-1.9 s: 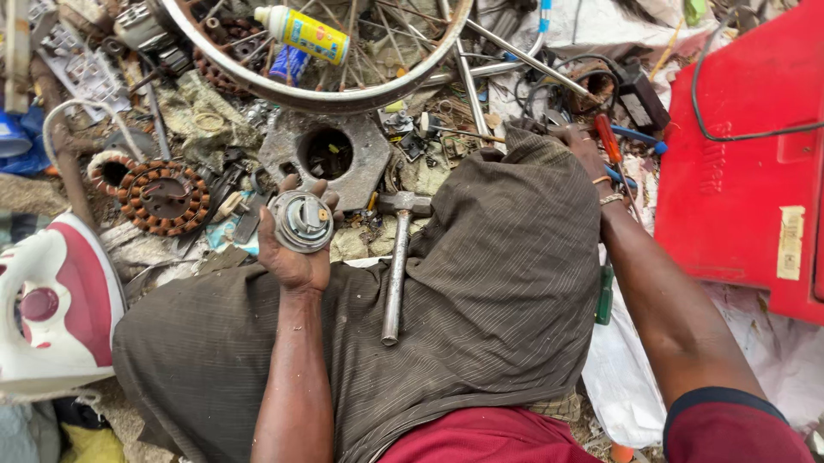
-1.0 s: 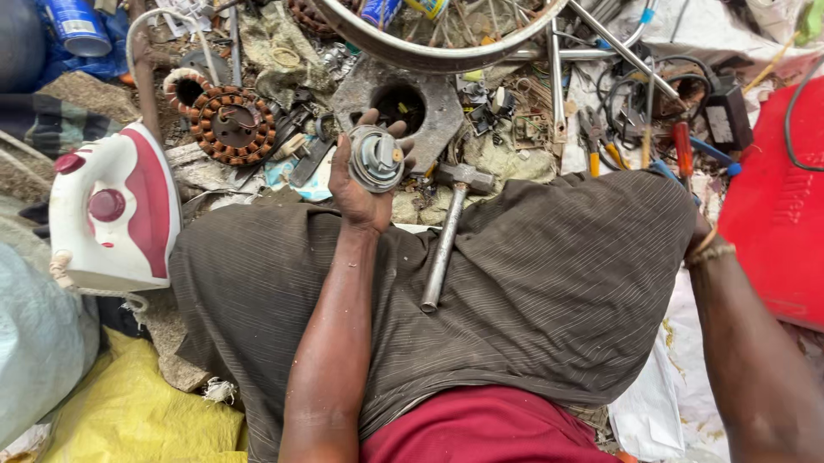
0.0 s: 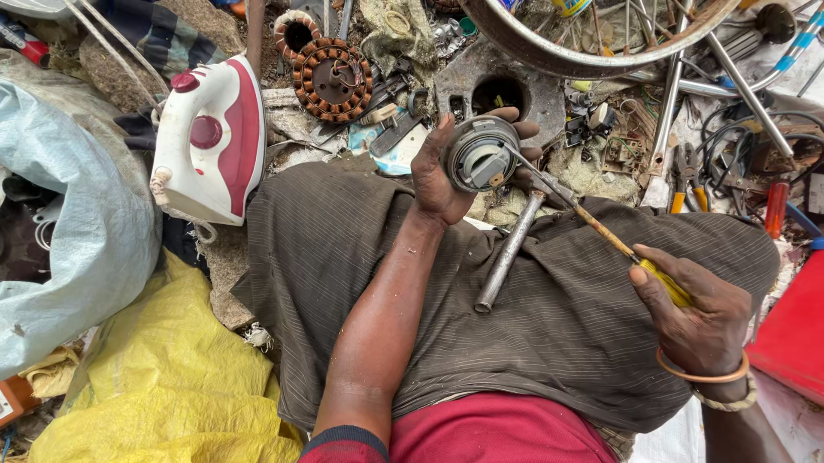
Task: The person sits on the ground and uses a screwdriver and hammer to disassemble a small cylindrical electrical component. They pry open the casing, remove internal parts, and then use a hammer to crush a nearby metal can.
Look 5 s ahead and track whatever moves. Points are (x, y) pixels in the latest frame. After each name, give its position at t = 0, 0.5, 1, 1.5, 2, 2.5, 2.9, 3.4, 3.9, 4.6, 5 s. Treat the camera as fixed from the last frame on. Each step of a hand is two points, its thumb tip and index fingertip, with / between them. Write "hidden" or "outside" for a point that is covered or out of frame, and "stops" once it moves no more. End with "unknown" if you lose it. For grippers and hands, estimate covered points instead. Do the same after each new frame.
round metal cap mechanism: (483, 154) (484, 156) (478, 146) (472, 139) (479, 161) (524, 168) (540, 180) (530, 197) (515, 207) (465, 184) (458, 169)
round silver cover disc: hidden hidden hidden hidden hidden (511, 154) (453, 148) hidden hidden hidden hidden
yellow-handled screwdriver: (599, 228) (586, 230) (555, 230) (550, 218) (531, 195) (552, 145) (575, 154) (558, 169) (544, 165) (540, 177) (555, 243)
left hand: (441, 115)/(515, 108) (461, 130)/(511, 111) (455, 128)/(500, 103) (453, 124)/(486, 94) (444, 126)/(485, 107) (480, 140)/(530, 125) (411, 123)/(455, 109) outside (352, 99)/(362, 67) (428, 142)/(490, 130) (413, 131)/(483, 120)
right hand: (635, 272)/(646, 248) (624, 276)/(614, 246) (573, 271)/(569, 244) (566, 259)/(564, 239) (540, 242)/(549, 217) (513, 181)/(543, 146) (570, 175)/(538, 168) (549, 191)/(535, 178) (537, 208)/(522, 180) (523, 239)/(535, 193) (581, 301)/(577, 259)

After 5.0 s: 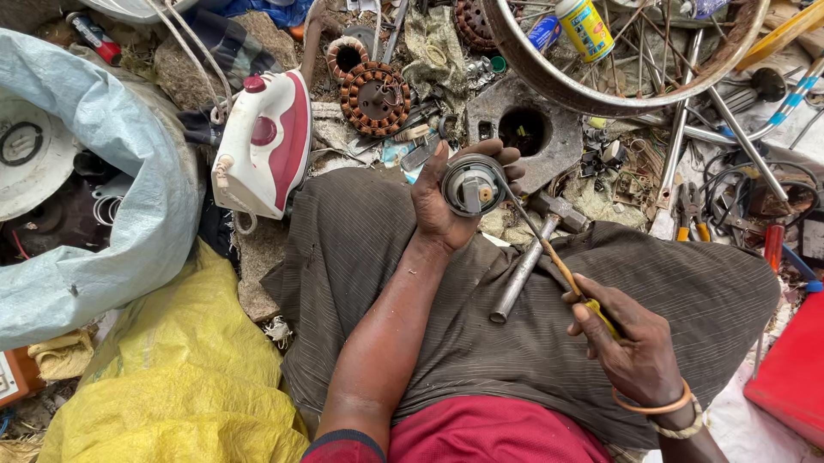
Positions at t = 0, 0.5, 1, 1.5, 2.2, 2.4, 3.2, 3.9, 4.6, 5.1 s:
round metal cap mechanism: (472, 185) (470, 181) (476, 175) (464, 173) (459, 172) (463, 168) (461, 165) (459, 166) (444, 157) (462, 178)
yellow-handled screwdriver: (556, 261) (551, 262) (540, 263) (513, 250) (515, 259) (519, 256) (520, 257) (518, 262) (488, 232) (487, 198)
left hand: (434, 147)/(497, 143) (435, 146)/(490, 139) (442, 154)/(475, 136) (446, 146)/(462, 139) (432, 151)/(454, 130) (441, 151)/(459, 129) (438, 152)/(452, 134) (440, 153)/(454, 133) (426, 139)/(429, 122) (434, 152)/(443, 142)
right hand: (579, 317)/(576, 278) (588, 314)/(575, 284) (570, 301)/(551, 279) (520, 285)/(521, 260) (531, 303)/(525, 276) (547, 300)/(531, 275) (550, 307)/(531, 279) (546, 302)/(527, 275) (499, 268)/(497, 242) (492, 248)/(499, 221)

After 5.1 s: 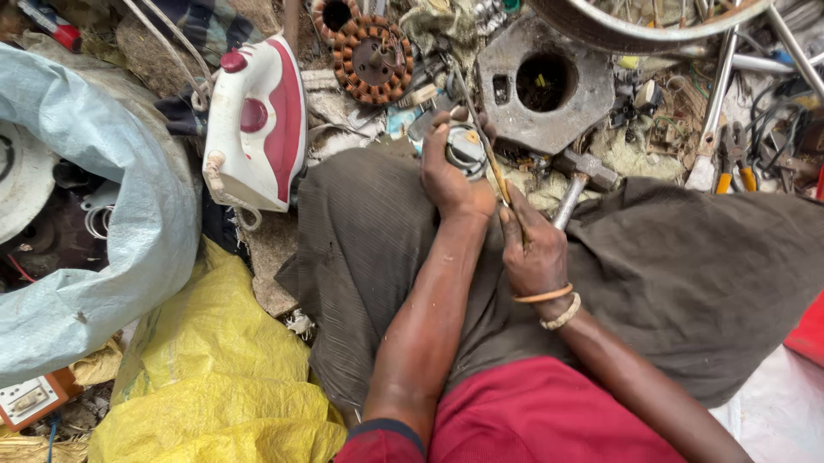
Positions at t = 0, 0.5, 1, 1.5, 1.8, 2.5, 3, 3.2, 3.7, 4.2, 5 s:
round metal cap mechanism: (465, 147) (464, 132) (468, 128) (458, 123) (454, 128) (454, 121) (463, 129) (468, 133) (467, 133) (463, 139) (512, 148)
yellow-handled screwdriver: (494, 168) (520, 225) (524, 223) (518, 204) (518, 211) (508, 203) (534, 192) (536, 213) (530, 206) (523, 206) (634, 153)
left hand: (431, 120)/(440, 107) (417, 105)/(455, 90) (429, 107)/(457, 89) (435, 104)/(437, 86) (431, 107)/(434, 90) (427, 104)/(430, 88) (429, 106)/(454, 90) (432, 105)/(463, 89) (435, 105)/(459, 93) (429, 116)/(451, 100) (498, 116)/(512, 112)
right hand: (503, 224)/(509, 193) (551, 272)/(530, 252) (560, 263)/(522, 254) (528, 242)/(528, 218) (535, 243)/(521, 227) (513, 236)/(513, 217) (534, 243)/(540, 219) (552, 256)/(546, 235) (544, 240)/(538, 222) (528, 243)/(539, 237) (600, 177)/(604, 174)

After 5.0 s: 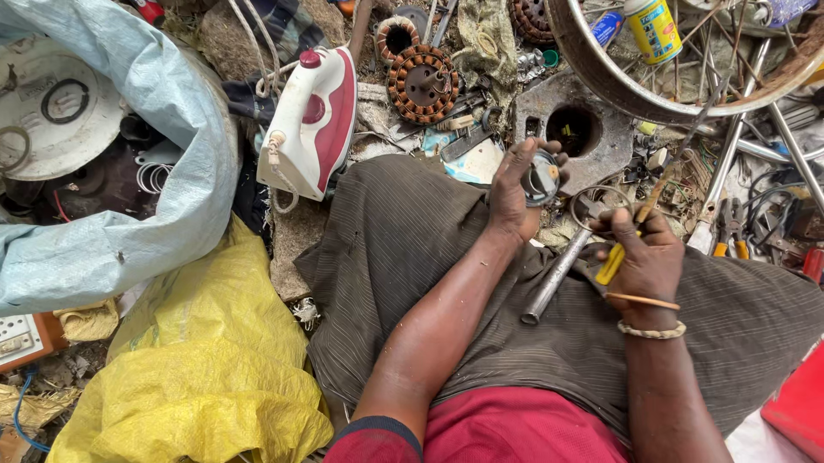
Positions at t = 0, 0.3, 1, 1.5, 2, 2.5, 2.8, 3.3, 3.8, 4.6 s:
round metal cap mechanism: (539, 176) (534, 177) (540, 172) (529, 169) (557, 188) (556, 193) (557, 199) hidden hidden hidden
yellow-handled screwdriver: (653, 197) (699, 135) (619, 202) (587, 253) (624, 196) (612, 182) (602, 188) (567, 131) (456, 17) (772, 249)
thin metal ring: (600, 208) (668, 146) hidden hidden hidden hidden hidden hidden hidden hidden
left hand: (532, 145)/(544, 144) (520, 140)/(537, 145) (495, 128)/(557, 134) (495, 129)/(545, 130) (533, 144)/(578, 158) (534, 152)/(575, 161) (533, 148)/(577, 159) (390, 112)/(419, 95) (385, 113)/(416, 100) (416, 116)/(449, 116)
right hand: (619, 215)/(621, 213) (644, 146)/(646, 149) (608, 229)/(607, 210) (595, 287)/(585, 265) (580, 214)/(589, 210) (583, 197)/(591, 196) (568, 207)/(575, 196) (546, 168)/(573, 154) (470, 46)/(494, 57) (778, 268)/(793, 257)

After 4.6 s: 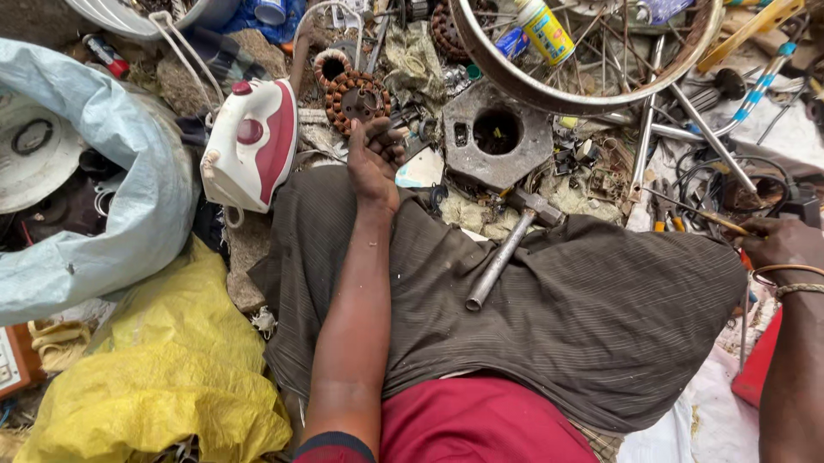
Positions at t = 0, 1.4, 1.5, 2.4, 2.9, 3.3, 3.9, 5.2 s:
yellow spray can: (546, 31) (484, 91) (469, 109) (416, 123) stops
flat purple can: (664, 8) (664, 8) (664, 8) (618, 78) (458, 152) (458, 163) (462, 158) (462, 158)
steel hammer: (510, 244) (510, 244) (510, 244) (510, 244) (517, 253) (551, 235) (575, 154) (500, 169)
left hand: (352, 129)/(383, 127) (474, 120)/(472, 123) (456, 137)/(457, 141) (481, 117)/(482, 105) (441, 152)/(440, 150) (435, 163)/(442, 160) (436, 162)/(441, 163) (438, 165)/(441, 167)
right hand: (729, 238)/(742, 227) (572, 181)/(576, 177) (581, 170)/(586, 163) (664, 79)/(692, 79) (504, 245)/(534, 226) (537, 214)/(535, 217) (543, 198)/(593, 150) (492, 179)/(506, 154)

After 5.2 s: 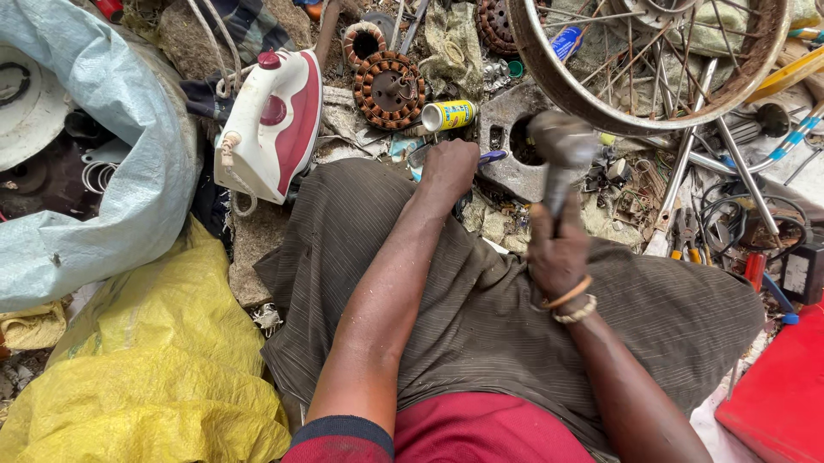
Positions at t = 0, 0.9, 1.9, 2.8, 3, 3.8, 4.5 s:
steel hammer: (558, 190) (560, 182) (634, 174) (551, 189) (562, 186) (614, 178) (523, 189)
right hand: (543, 197)/(558, 171) (536, 211)/(558, 176) (575, 200)/(595, 174) (540, 211)/(555, 177) (548, 206)/(558, 178) (565, 204)/(578, 181) (522, 202)/(531, 185)

